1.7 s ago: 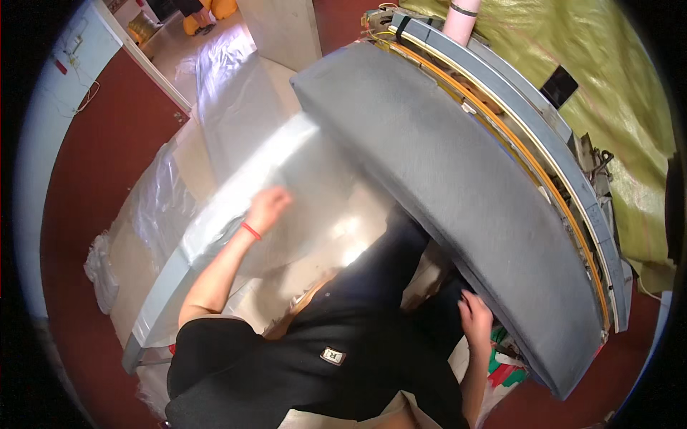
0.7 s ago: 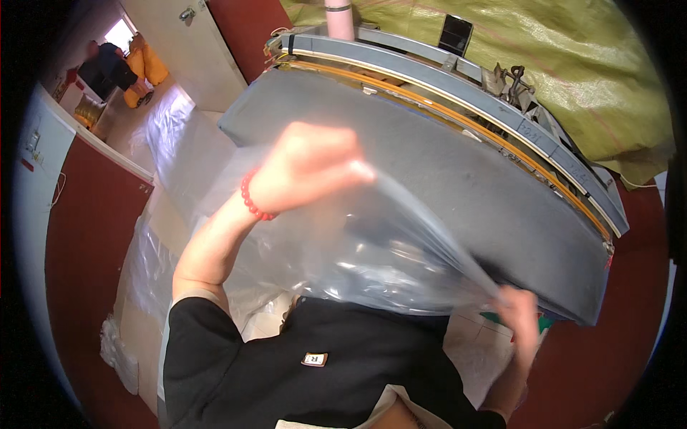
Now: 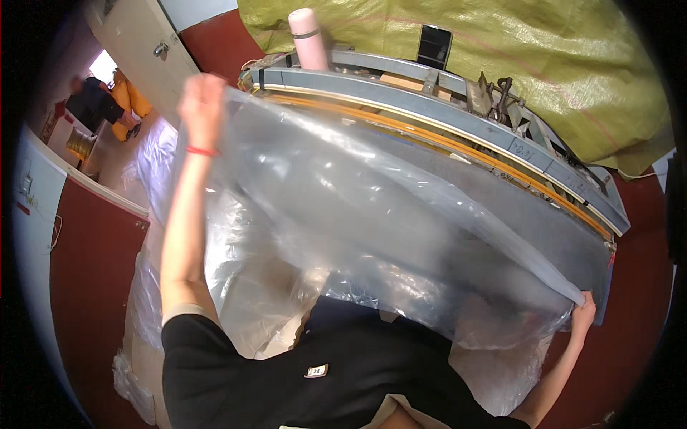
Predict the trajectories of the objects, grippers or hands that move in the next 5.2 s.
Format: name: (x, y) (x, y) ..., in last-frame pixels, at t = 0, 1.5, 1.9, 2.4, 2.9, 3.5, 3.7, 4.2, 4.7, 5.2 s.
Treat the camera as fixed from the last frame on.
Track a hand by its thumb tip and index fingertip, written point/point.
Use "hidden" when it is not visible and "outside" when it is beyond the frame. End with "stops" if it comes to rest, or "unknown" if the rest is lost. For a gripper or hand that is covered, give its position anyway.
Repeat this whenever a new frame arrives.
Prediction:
large clear plastic sheet: (376, 231) (444, 239) (398, 222) (307, 250) (303, 254) (308, 247) (284, 241) (222, 286) (415, 289) (504, 301)
left hand: (218, 83)/(214, 84) (251, 128)/(249, 112) (203, 133)/(197, 126) (189, 341)/(180, 342) (178, 383)/(181, 383) (180, 385)/(179, 383) (149, 401)/(145, 397) (283, 273)/(295, 244) (315, 151)/(316, 154) (353, 163)/(350, 172)
right hand: (583, 301)/(583, 297) (572, 271)/(586, 261) (563, 250)/(581, 238) (588, 210)/(599, 205) (572, 208)/(586, 197) (561, 215)/(574, 203) (548, 213)/(559, 201) (318, 294)/(308, 227) (533, 323)/(537, 327) (617, 318)/(617, 315)

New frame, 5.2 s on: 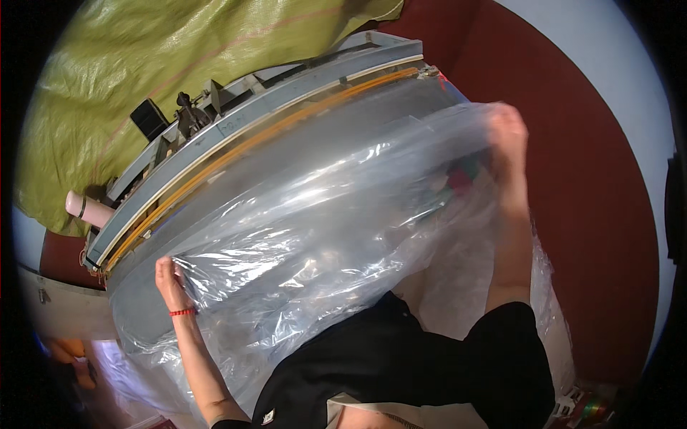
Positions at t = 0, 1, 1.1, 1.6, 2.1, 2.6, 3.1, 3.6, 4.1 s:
large clear plastic sheet: (333, 236) (319, 234) (319, 234) (276, 273) (239, 289) (244, 292) (250, 278) (260, 231) (257, 222)
left hand: (166, 257)/(171, 264) (160, 260)/(164, 266) (162, 260)/(166, 265) (181, 311)/(183, 309) (135, 336)/(134, 330) (148, 297)/(136, 291) (146, 282)/(144, 284) (113, 275)/(122, 277) (115, 259)/(119, 264)
right hand: (495, 113)/(493, 110) (416, 125)/(430, 120) (417, 123)/(430, 120) (449, 102)/(455, 102) (464, 98)/(470, 99) (466, 97)/(472, 98) (487, 97)/(488, 99) (427, 78)/(430, 81) (422, 71)/(423, 75)

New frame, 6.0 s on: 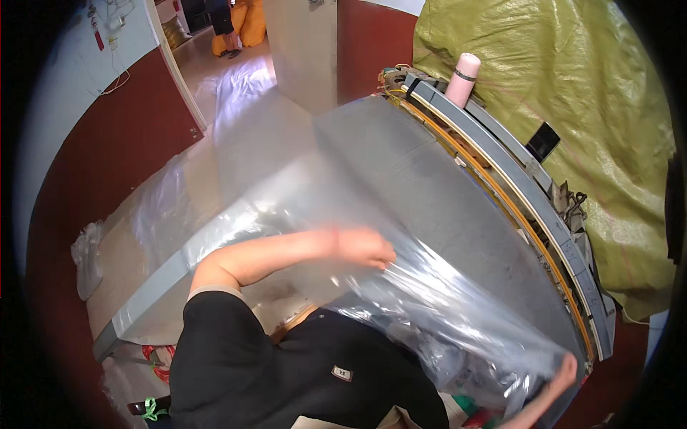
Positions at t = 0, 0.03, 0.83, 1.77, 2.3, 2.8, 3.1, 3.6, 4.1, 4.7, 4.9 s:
large clear plastic sheet: (403, 284) (403, 289) (423, 258) (491, 339) (491, 325) (466, 282) (440, 281) (438, 284) (494, 301) (496, 295) (493, 293)
left hand: (384, 269)/(382, 259) (383, 270)/(380, 260) (380, 130)/(376, 116) (536, 393)/(533, 389) (497, 391)/(498, 398) (349, 89)/(359, 74) (364, 162)/(370, 143) (422, 172)/(424, 165) (414, 117)/(411, 123) (405, 107)/(402, 112) (408, 107)/(410, 114)
right hand: (567, 358)/(565, 357) (573, 370)/(571, 368) (565, 404)/(559, 409) (566, 397)/(563, 403) (567, 395)/(564, 401) (567, 398)/(565, 405) (568, 398)/(566, 404) (573, 416)/(570, 413) (587, 384)/(582, 385) (588, 367)/(586, 368) (590, 366)/(588, 366)

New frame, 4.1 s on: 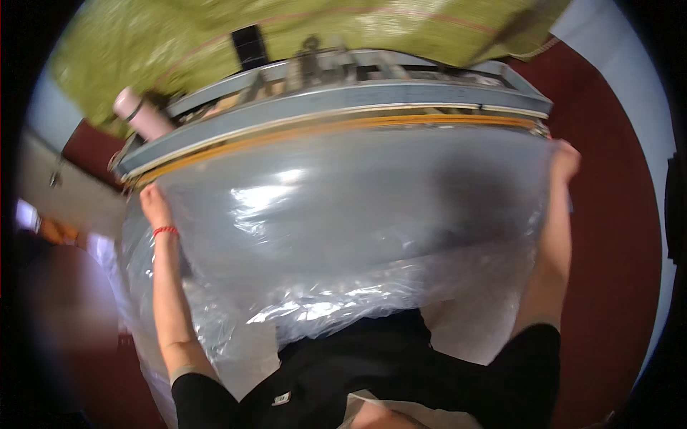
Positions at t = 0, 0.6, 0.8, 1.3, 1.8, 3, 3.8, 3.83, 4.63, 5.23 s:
large clear plastic sheet: (354, 225) (356, 211) (350, 213) (301, 244) (245, 294) (274, 272) (393, 232) (389, 232) (343, 218) (344, 268)
left hand: (150, 186)/(154, 191) (149, 176)/(152, 183) (149, 175)/(155, 176) (157, 200)/(156, 198) (152, 267)/(150, 262) (140, 223)/(130, 216) (507, 216)/(501, 210) (512, 215)/(504, 207) (180, 264)/(183, 236) (226, 271)/(230, 277)
right hand: (560, 143)/(557, 146) (542, 128)/(541, 130) (543, 126)/(541, 128) (577, 159)/(578, 157) (196, 227)/(198, 217) (561, 173)/(565, 177) (545, 167)/(549, 172) (542, 166)/(546, 172) (557, 162)/(559, 164) (552, 165)/(556, 169)

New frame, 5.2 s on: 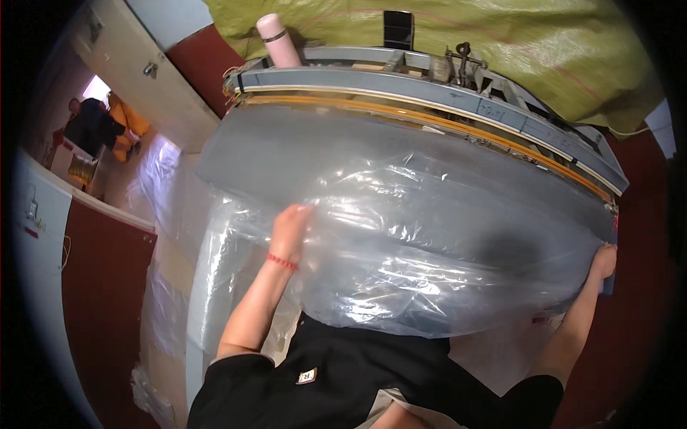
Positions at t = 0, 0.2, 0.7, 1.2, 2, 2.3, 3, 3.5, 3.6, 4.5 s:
large clear plastic sheet: (413, 252) (413, 254) (413, 248) (436, 230) (433, 211) (423, 217) (382, 251) (353, 253) (351, 249) (345, 217)
left hand: (312, 205)/(312, 212) (315, 220)/(313, 226) (341, 162)/(334, 155) (300, 113)/(305, 116) (272, 102)/(271, 101) (290, 114)/(289, 117) (377, 175)/(373, 172) (367, 172)/(361, 171) (364, 178)/(362, 173) (230, 156)/(222, 147)
right hand: (609, 244)/(611, 250) (610, 245)/(611, 251) (617, 251)/(617, 255) (628, 233)/(628, 231) (601, 193)/(601, 195) (600, 201)/(602, 203) (406, 179)/(405, 170) (375, 178)/(364, 175) (392, 174)/(384, 178) (613, 245)/(613, 253)

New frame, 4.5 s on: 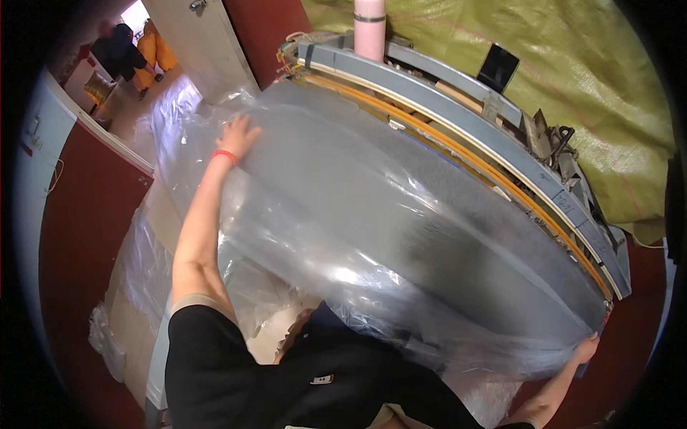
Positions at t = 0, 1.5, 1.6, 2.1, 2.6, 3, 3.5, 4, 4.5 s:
large clear plastic sheet: (376, 247) (408, 253) (396, 250) (384, 253) (419, 267) (419, 272) (434, 269) (475, 267) (468, 268)
left hand: (260, 135)/(253, 122) (536, 391)/(535, 392) (511, 414)/(513, 415) (248, 221)/(265, 189) (343, 195)/(348, 159) (362, 177)/(365, 147) (380, 135)/(376, 132) (336, 88)/(335, 94) (330, 87)/(329, 90)
right hand: (598, 332)/(594, 339) (594, 326)/(595, 323) (595, 324)/(595, 323) (597, 318)/(596, 321) (597, 319)/(596, 324) (597, 325)/(594, 331) (606, 354)/(603, 349) (605, 285)/(601, 288) (607, 296)/(607, 295)

